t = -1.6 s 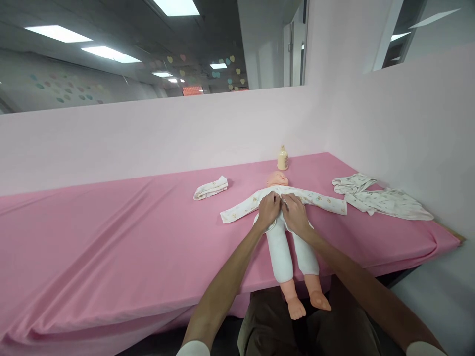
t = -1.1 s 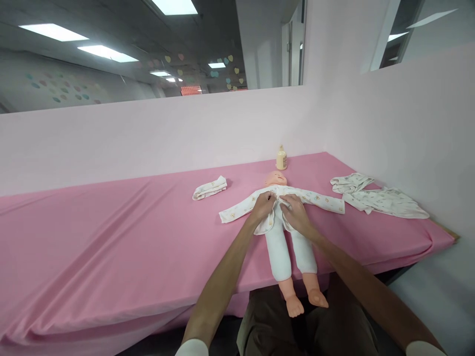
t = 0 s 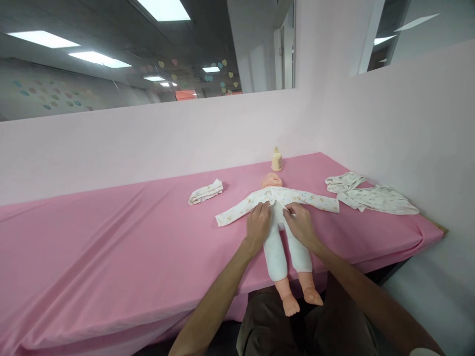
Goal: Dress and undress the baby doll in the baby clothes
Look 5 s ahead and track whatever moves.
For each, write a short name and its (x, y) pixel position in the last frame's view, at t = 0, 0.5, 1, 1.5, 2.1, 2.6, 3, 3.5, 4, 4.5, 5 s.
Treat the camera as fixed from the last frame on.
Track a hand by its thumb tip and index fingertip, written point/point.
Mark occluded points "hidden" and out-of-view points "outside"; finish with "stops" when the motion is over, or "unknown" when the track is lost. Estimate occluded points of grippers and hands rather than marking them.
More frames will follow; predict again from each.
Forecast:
left hand: (267, 209)/(269, 205) (270, 211)/(274, 207) (273, 214)/(277, 215) (274, 210)/(279, 214) (273, 208)/(275, 216) (274, 217)/(277, 218) (272, 225)/(273, 226) (253, 232)/(258, 230) (252, 197)/(255, 200) (253, 210)/(252, 210) (259, 220)/(257, 224)
right hand: (286, 210)/(284, 214) (285, 208)/(283, 212) (282, 214)/(276, 213) (282, 217)/(271, 211) (280, 218)/(272, 209) (282, 220)/(276, 208) (287, 230)/(278, 228) (299, 230)/(291, 225) (300, 201)/(298, 205) (299, 210)/(297, 209) (297, 216)/(293, 216)

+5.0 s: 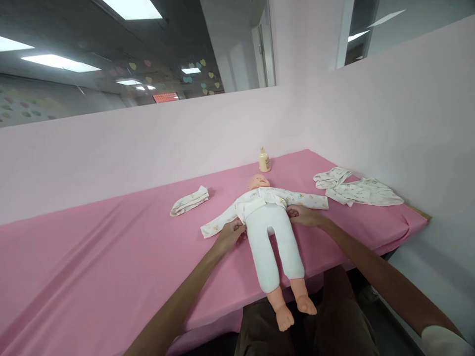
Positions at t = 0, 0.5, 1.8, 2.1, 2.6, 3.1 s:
white patterned baby pants: (190, 202) (190, 202) (194, 198) (188, 192) (245, 309) hidden
left hand: (247, 227)/(245, 232) (240, 224)/(241, 225) (188, 206)/(191, 207) (175, 200)/(179, 202) (238, 265)/(238, 267) unknown
right hand: (287, 219)/(283, 218) (291, 212)/(289, 215) (294, 209)/(293, 214) (291, 205)/(291, 207) (263, 267)/(248, 261) (237, 268)/(227, 266)

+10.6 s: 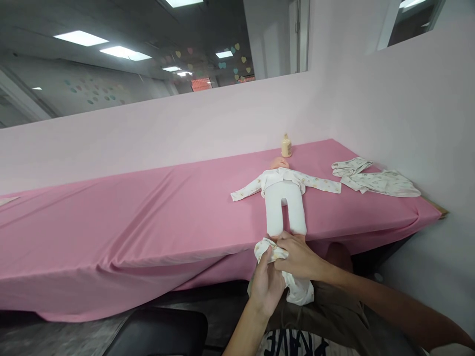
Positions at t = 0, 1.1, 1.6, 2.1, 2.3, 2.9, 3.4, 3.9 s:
white patterned baby pants: (286, 272) (274, 222) (271, 225) (278, 233) (279, 239) (273, 241) (277, 246) (281, 246)
left hand: (273, 246)/(277, 236) (271, 239)/(263, 227) (277, 247)/(260, 226) (272, 232)/(263, 215) (274, 217)/(270, 217) (264, 228)/(263, 223) (264, 215)/(258, 210) (263, 220)/(266, 221)
right hand: (279, 263)/(278, 262) (281, 221)/(281, 220) (274, 219)/(274, 216) (280, 219)/(278, 218) (273, 217)/(271, 215) (292, 271)/(286, 260) (288, 267)/(285, 268) (303, 250)/(298, 253)

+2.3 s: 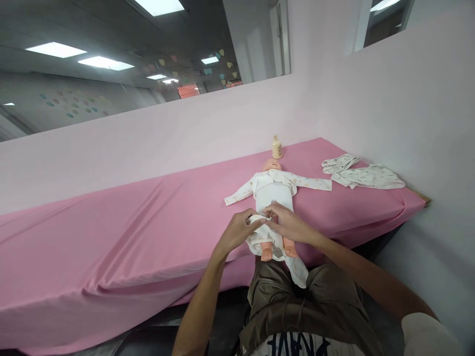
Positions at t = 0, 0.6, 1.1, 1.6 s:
left hand: (266, 220)/(263, 220) (257, 233)/(256, 227) (257, 219)/(251, 214) (256, 224)/(260, 225)
right hand: (265, 221)/(263, 219) (289, 272)/(284, 262) (285, 269)/(282, 271) (297, 251)/(293, 255)

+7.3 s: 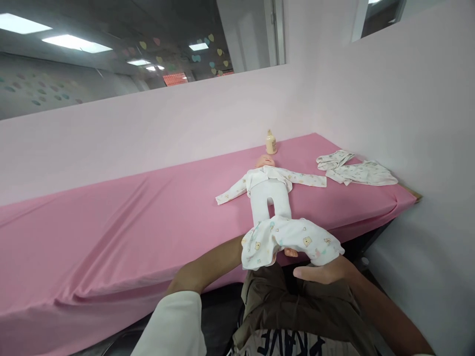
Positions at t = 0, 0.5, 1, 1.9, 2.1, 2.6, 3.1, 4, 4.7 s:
white patterned baby pants: (286, 239) (287, 239) (283, 247) (281, 260) (281, 256) (291, 263) (292, 259) (293, 249) (297, 244)
right hand: (299, 270)/(289, 245) (292, 239)/(290, 225) (295, 240)/(287, 232) (278, 246)/(276, 245) (271, 254)/(269, 255) (304, 248)/(300, 239) (300, 238)/(294, 231) (302, 225)/(289, 223) (303, 225)/(293, 223)

